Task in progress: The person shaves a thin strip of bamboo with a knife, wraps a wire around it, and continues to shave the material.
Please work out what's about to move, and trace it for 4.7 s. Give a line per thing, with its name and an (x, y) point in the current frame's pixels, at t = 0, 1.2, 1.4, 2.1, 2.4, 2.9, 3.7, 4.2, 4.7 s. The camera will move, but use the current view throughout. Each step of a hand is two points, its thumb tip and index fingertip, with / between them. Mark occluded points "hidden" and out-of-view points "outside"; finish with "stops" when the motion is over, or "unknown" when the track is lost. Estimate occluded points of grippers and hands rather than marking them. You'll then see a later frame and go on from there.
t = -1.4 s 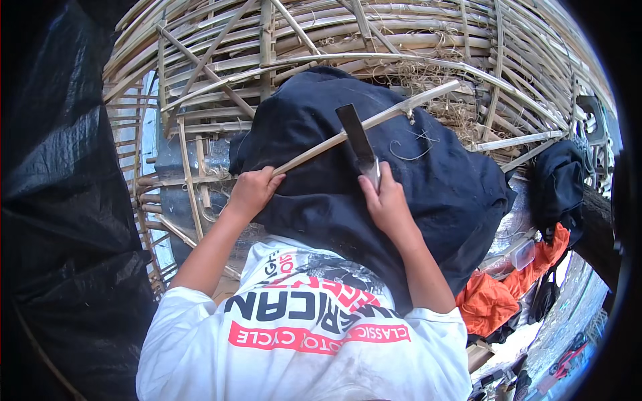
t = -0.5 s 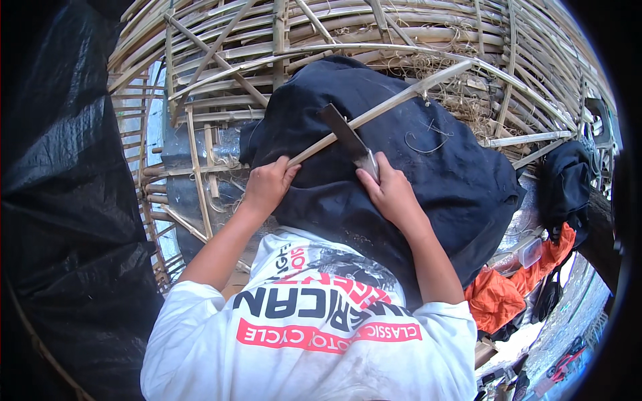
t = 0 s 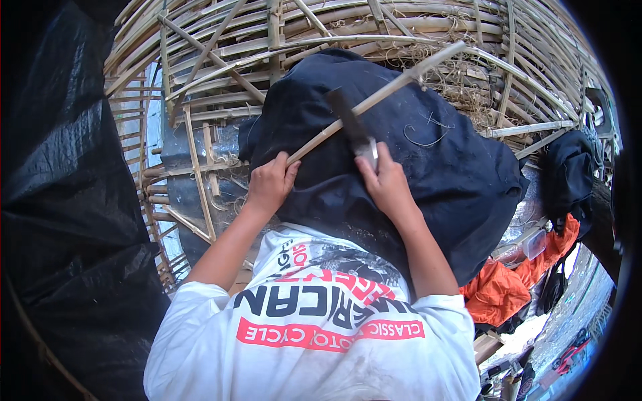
metal-handled knife: (361, 142) (348, 159) (351, 164) (396, 161) (457, 190) (472, 203) (460, 195) (407, 175) (443, 177)
thin bamboo strip: (366, 105) (362, 106) (365, 108) (344, 100) (250, 63) (254, 48) (204, 86) (301, 158) (349, 164)
left hand: (298, 164)/(284, 167) (294, 169)/(285, 168) (296, 171)/(286, 168) (291, 171)/(283, 171) (255, 114)/(259, 120) (273, 104)/(286, 111) (274, 96)/(278, 92) (378, 150)/(373, 145) (403, 187)/(405, 191)
right hand: (357, 160)/(370, 160) (356, 175)/(367, 167) (356, 178)/(368, 171) (376, 180)/(389, 177) (435, 219)/(430, 223) (447, 254)/(436, 249) (439, 241)/(432, 236) (370, 188)/(381, 168) (406, 174)/(415, 159)

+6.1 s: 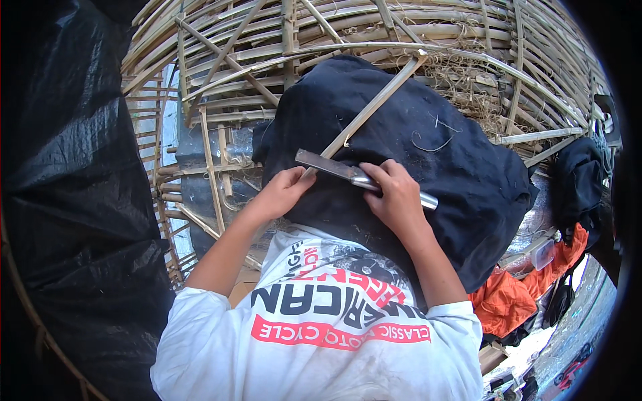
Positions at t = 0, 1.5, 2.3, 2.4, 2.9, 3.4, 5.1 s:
metal-handled knife: (361, 177) (449, 103) (433, 109) (400, 131) (438, 99) (403, 129) (425, 107)
right hand: (368, 194)/(365, 169) (452, 117)/(455, 108) (438, 124)/(442, 116) (406, 144)/(413, 133) (439, 114)/(443, 112) (416, 141)/(419, 136) (430, 119)/(436, 114)

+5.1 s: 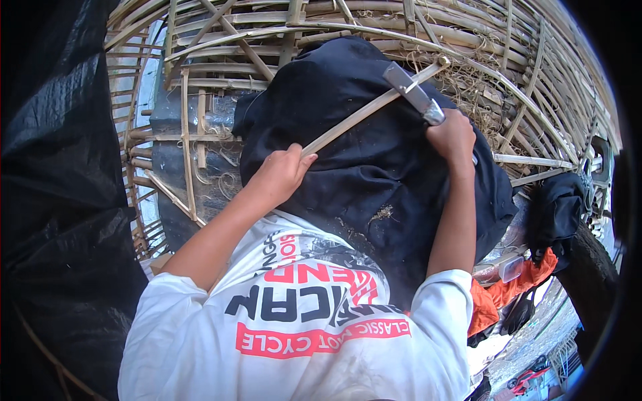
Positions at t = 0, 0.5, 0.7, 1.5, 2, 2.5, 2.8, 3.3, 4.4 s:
metal-handled knife: (429, 110) (395, 130) (430, 104) (399, 120) (407, 126) (439, 92) (452, 92) (446, 94) (439, 107)
thin bamboo strip: (359, 115) (363, 115) (364, 115) (364, 112) (363, 109) (367, 109) stops
right hand: (433, 123)/(438, 119) (419, 140)/(424, 133) (436, 126)/(441, 121) (414, 135)/(418, 129) (427, 133)/(427, 120) (436, 112)/(442, 102) (447, 117)/(449, 101) (439, 110)/(448, 103) (436, 123)/(439, 119)

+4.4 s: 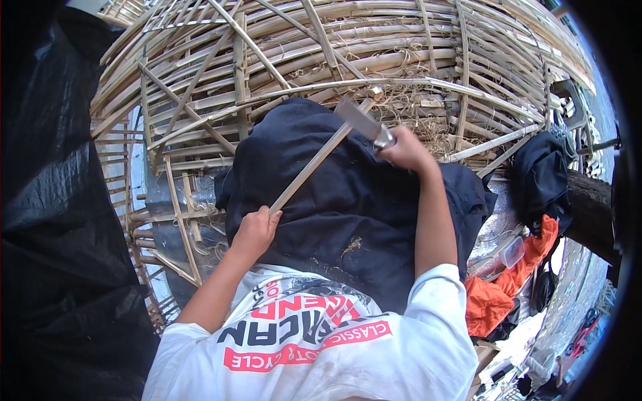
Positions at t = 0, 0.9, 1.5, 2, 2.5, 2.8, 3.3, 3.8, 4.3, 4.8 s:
metal-handled knife: (380, 135) (375, 143) (356, 163) (395, 121) (385, 131) (405, 119) (390, 126) (421, 113) (400, 128) (397, 125)
right hand: (380, 151)/(384, 146) (378, 155)/(381, 146) (368, 175)/(367, 163) (392, 139)/(392, 132) (380, 148)/(384, 140) (391, 139)/(393, 133) (391, 145)/(393, 133) (401, 132)/(402, 123) (389, 145)/(392, 135) (387, 144)/(394, 142)

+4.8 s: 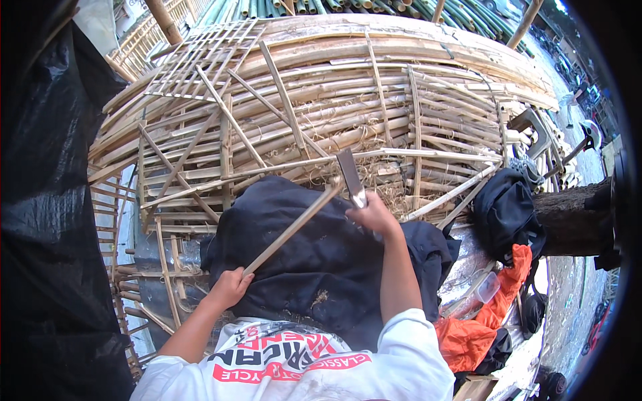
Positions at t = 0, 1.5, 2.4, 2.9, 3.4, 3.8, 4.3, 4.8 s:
metal-handled knife: (357, 194) (332, 211) (386, 192) (338, 209) (336, 215) (353, 199) (355, 202) (347, 218)
thin bamboo strip: (287, 234) (279, 231) (279, 225) (277, 227) (274, 228) (276, 225) (278, 224) (271, 233)
left hand: (253, 273)/(243, 279) (245, 257)/(233, 271) (245, 254)/(236, 269) (244, 256)/(235, 271) (242, 256)/(234, 271) (241, 255)/(233, 269) (245, 258)/(234, 272) (253, 251)/(236, 261)
right hand: (349, 212)/(356, 209) (323, 225)/(333, 212) (378, 193)/(383, 189) (338, 215)/(343, 208) (337, 216)/(340, 206) (346, 206)/(351, 199) (348, 212)/(356, 195) (343, 217)/(342, 224)

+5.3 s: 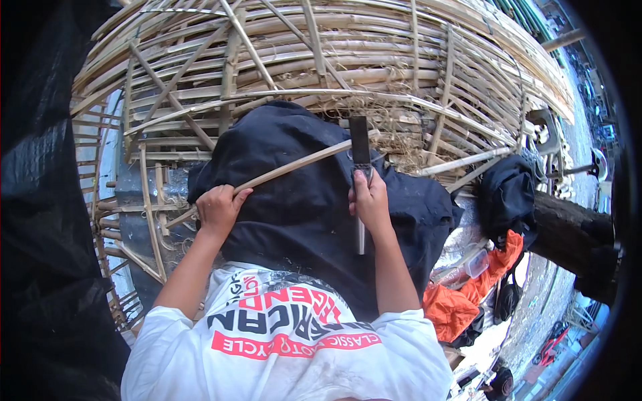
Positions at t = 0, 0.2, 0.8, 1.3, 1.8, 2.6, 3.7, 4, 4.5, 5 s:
metal-handled knife: (361, 177) (358, 170) (348, 176) (314, 178) (370, 215) (391, 215) (389, 212) (387, 214) (464, 182) (431, 110)
thin bamboo strip: (274, 173) (271, 172) (274, 171) (275, 165) (214, 146) (168, 187) stops
left hand: (250, 191)/(230, 199) (248, 191)/(228, 199) (248, 189)/(229, 198) (242, 192)/(232, 199) (199, 192)/(194, 198) (210, 169)/(207, 154) outside outside/(431, 397) (374, 147)/(374, 135) (293, 107)/(292, 93)
right hand: (360, 168)/(357, 178) (352, 164)/(349, 176) (337, 171)/(335, 179) (310, 184)/(314, 191) (361, 214)/(359, 217) (383, 215)/(387, 208) (384, 216)/(386, 208) (381, 215)/(385, 207) (447, 176)/(451, 177) (422, 110)/(426, 109)

